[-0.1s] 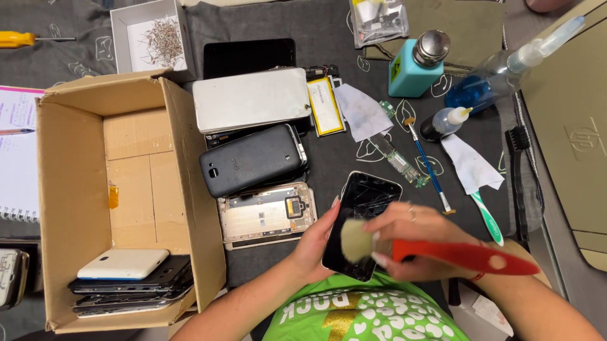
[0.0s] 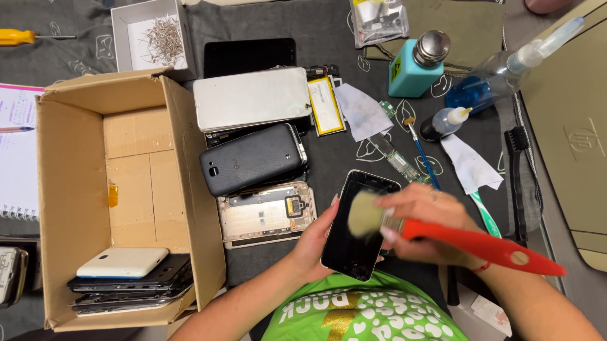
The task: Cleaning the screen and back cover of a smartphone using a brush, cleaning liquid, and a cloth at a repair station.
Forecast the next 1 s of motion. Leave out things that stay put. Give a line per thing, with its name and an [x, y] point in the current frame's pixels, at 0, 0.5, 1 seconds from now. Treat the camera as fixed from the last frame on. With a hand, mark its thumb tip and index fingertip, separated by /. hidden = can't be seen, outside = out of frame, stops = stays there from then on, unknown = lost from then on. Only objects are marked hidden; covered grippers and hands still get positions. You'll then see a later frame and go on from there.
red-handled paintbrush: [453, 238] [388, 296] [454, 287]
right hand: [385, 231]/[388, 220] [365, 280]/[389, 283] [380, 317]/[403, 308]

